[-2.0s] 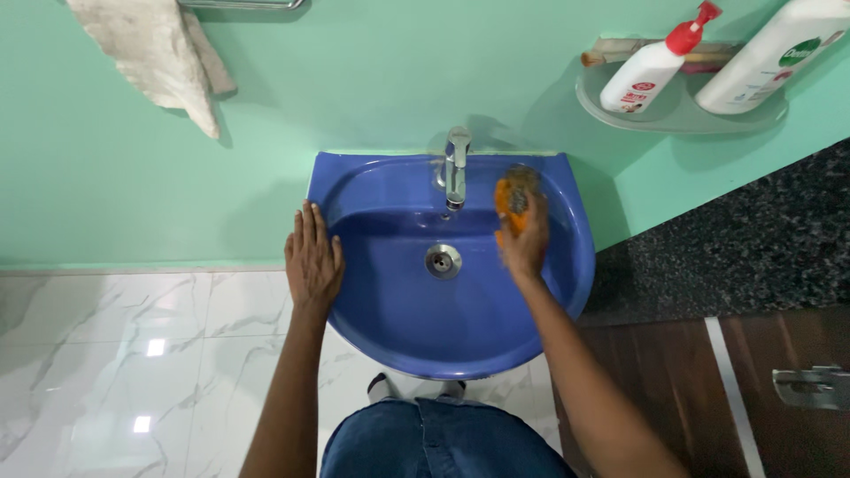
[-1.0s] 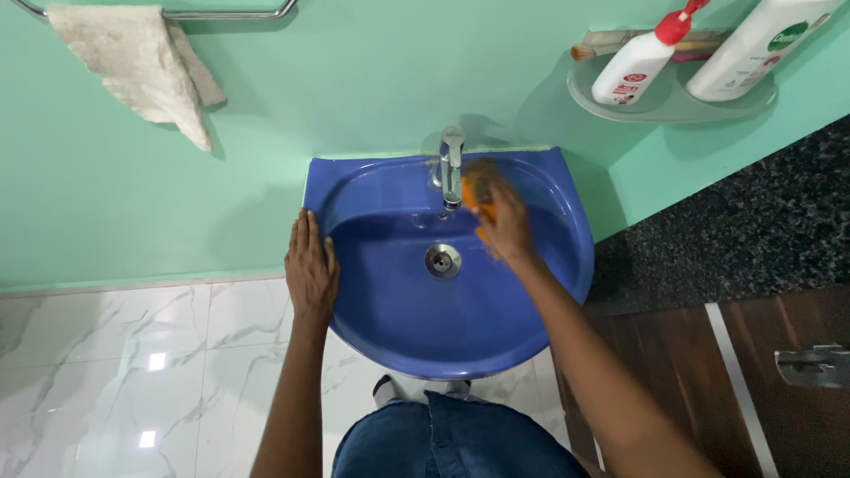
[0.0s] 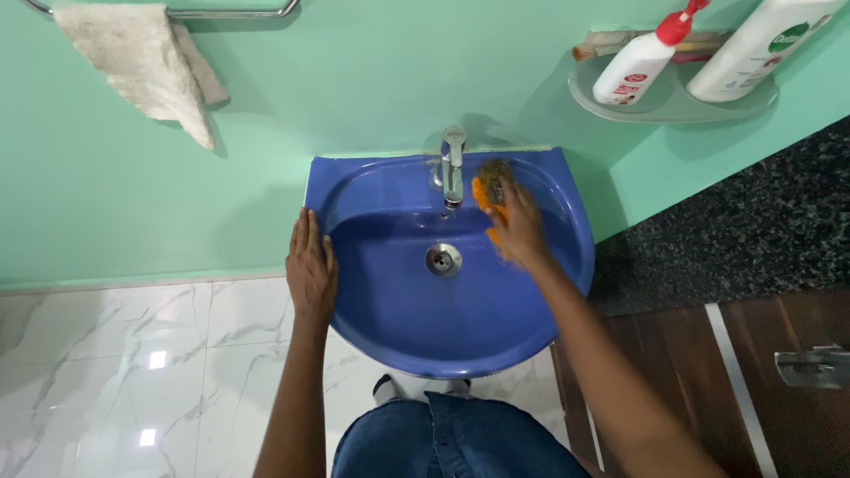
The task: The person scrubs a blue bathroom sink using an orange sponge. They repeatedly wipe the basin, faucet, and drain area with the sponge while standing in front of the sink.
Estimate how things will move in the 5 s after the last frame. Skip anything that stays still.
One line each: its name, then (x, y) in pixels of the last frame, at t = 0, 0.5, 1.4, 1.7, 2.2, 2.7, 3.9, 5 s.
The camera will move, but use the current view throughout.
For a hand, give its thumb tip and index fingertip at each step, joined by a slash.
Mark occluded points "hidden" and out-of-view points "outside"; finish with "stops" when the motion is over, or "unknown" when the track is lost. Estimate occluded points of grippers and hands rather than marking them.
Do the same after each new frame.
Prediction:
orange scrubbing sponge: (493, 200) (485, 204) (492, 207) (525, 204) (508, 201) (498, 195) (518, 204) (523, 198)
left hand: (324, 233)/(309, 210) (323, 234)/(309, 211) (325, 236)/(311, 212) (327, 234)/(313, 211) (338, 236)/(311, 209) (343, 237)/(318, 209) (339, 235)/(316, 207) (338, 232)/(316, 205)
right hand: (492, 209)/(510, 177) (488, 207)/(505, 177) (489, 214)/(503, 183) (513, 213)/(528, 183) (497, 211)/(516, 179) (490, 202)/(510, 176) (509, 211)/(522, 181) (510, 210)/(530, 179)

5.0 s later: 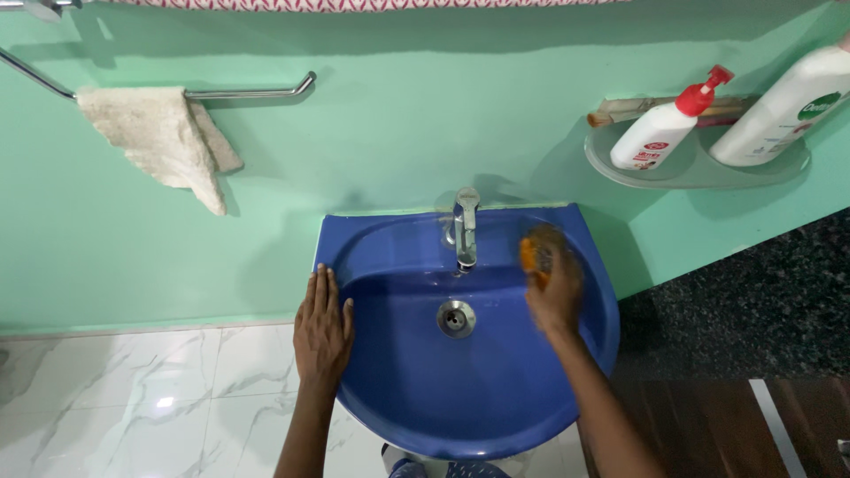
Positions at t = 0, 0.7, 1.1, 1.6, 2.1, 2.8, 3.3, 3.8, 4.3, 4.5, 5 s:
orange scrubbing sponge: (538, 263) (522, 267) (512, 263) (516, 267) (517, 272) (541, 272) (532, 272) (512, 269) (512, 270) (547, 278) (549, 271)
right hand: (524, 274)/(545, 243) (519, 278)/(531, 245) (511, 278)/(525, 243) (511, 275)/(526, 243) (515, 280)/(528, 249) (527, 282)/(546, 251) (522, 281)/(541, 252) (511, 274)/(530, 244) (508, 275)/(525, 246) (529, 279)/(547, 250) (530, 278)/(553, 252)

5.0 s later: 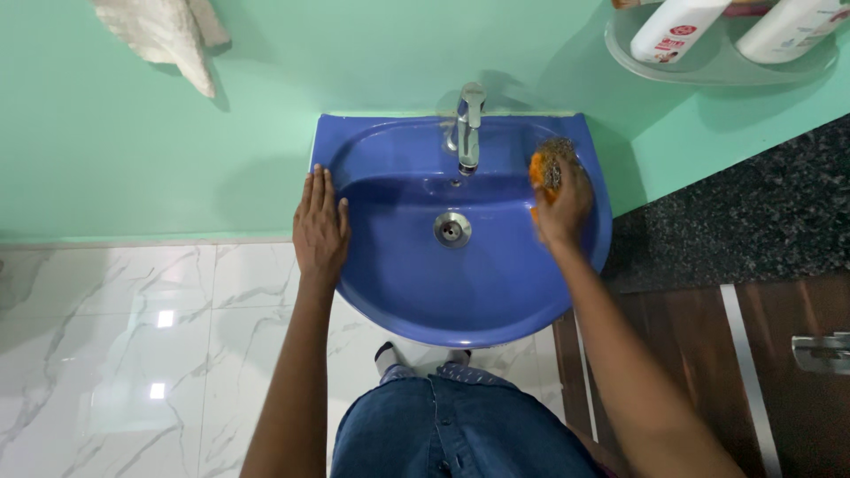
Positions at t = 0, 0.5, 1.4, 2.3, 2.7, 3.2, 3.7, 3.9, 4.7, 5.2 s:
orange scrubbing sponge: (547, 177) (537, 173) (421, 150) (400, 151) (392, 157) (381, 183) (413, 167) (393, 180) (394, 174) (406, 163)
right hand: (527, 183)/(554, 156) (522, 181)/(542, 149) (414, 179)/(427, 140) (394, 170)/(406, 135) (386, 181)/(389, 140) (386, 195)/(381, 155) (403, 181)/(401, 142) (391, 190)/(389, 153) (391, 188)/(390, 150) (396, 179)/(399, 142)

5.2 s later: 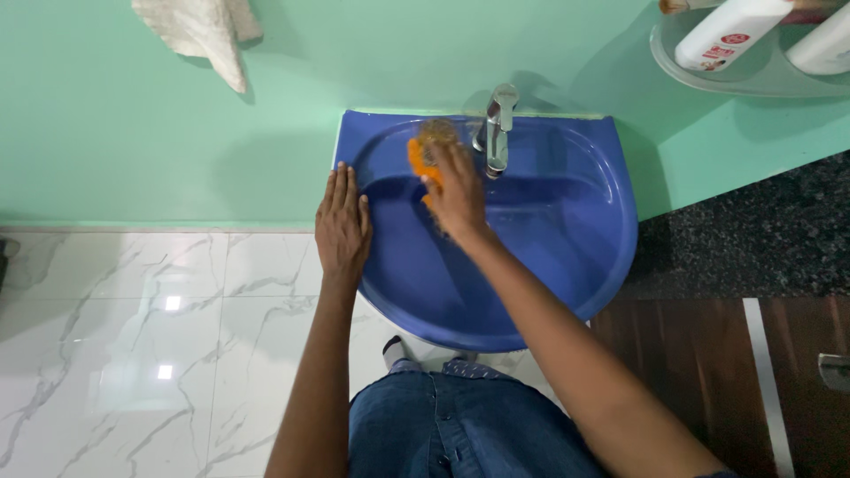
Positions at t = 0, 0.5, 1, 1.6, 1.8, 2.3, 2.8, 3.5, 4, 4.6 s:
orange scrubbing sponge: (432, 166) (410, 183) (426, 170) (413, 178) (420, 171) (435, 171) (428, 177) (434, 171) (416, 181) (419, 179)
right hand: (420, 182)/(426, 144) (416, 195)/(412, 156) (414, 182)/(424, 145) (404, 187)/(397, 158) (413, 178)/(411, 149) (419, 177)/(418, 149) (416, 179)/(415, 153) (419, 178)/(418, 150) (407, 185)/(403, 157) (412, 186)/(406, 155)

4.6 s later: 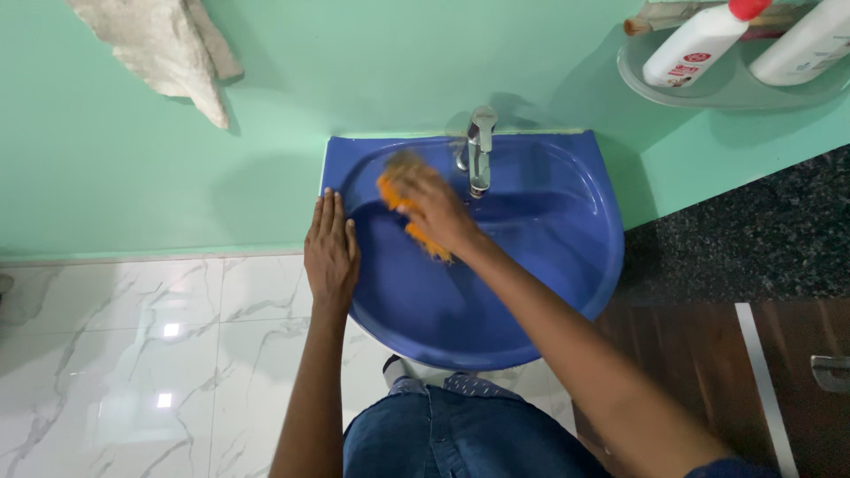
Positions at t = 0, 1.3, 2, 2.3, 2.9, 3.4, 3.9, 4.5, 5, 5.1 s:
orange scrubbing sponge: (408, 202) (534, 202) (518, 204) (554, 205) (533, 188) (511, 201) (510, 176) (507, 148) (507, 160) (502, 145)
right hand: (401, 208)/(394, 179) (526, 194)/(534, 168) (514, 204)/(522, 176) (541, 198)/(550, 170) (521, 182)/(538, 152) (502, 198)/(511, 161) (495, 168)/(478, 132) (495, 149)/(480, 115) (495, 154)/(482, 119) (494, 147)/(482, 111)

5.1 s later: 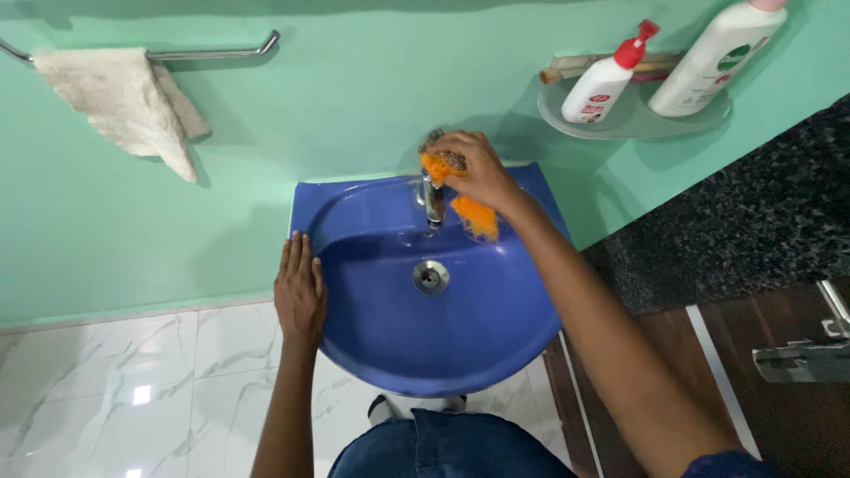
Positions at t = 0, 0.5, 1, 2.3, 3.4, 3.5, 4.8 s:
orange scrubbing sponge: (456, 183) (455, 242) (461, 247) (457, 233) (461, 246) (452, 252) (460, 265)
right hand: (449, 185)/(435, 155) (445, 243)/(431, 209) (451, 244)/(435, 206) (450, 229)/(436, 199) (463, 228)/(458, 199) (457, 233)/(452, 204) (458, 265)/(446, 241)

